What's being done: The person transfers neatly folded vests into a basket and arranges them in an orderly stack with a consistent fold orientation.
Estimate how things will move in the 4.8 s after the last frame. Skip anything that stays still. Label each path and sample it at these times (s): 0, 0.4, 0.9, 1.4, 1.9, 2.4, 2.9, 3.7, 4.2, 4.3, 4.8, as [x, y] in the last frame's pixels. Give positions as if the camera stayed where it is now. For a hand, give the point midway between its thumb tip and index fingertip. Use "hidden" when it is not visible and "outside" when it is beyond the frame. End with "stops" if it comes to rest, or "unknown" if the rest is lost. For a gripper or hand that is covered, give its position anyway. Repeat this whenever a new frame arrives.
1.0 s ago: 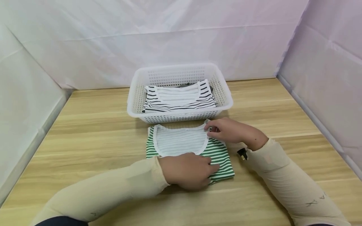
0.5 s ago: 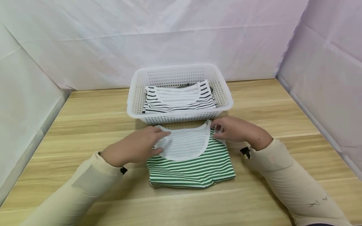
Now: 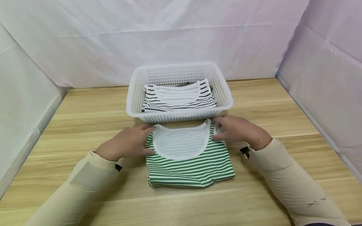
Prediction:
left hand: [156, 140] [156, 141] [156, 140] [152, 143] [156, 168] [159, 180] [163, 181] [165, 185] [160, 190] [160, 191] [159, 181]

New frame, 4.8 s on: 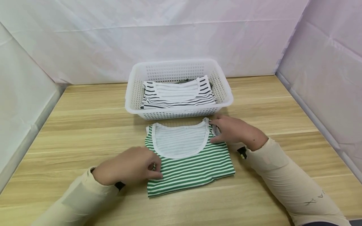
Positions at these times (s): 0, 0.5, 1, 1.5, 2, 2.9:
green and white striped vest: [188, 157] [188, 157] [188, 157] [188, 160] [189, 160] [187, 149]
left hand: [158, 178] [150, 147] [151, 153] [153, 155] [159, 144] [153, 130]
right hand: [210, 132] [211, 134] [208, 135] [203, 138] [204, 135] [210, 122]

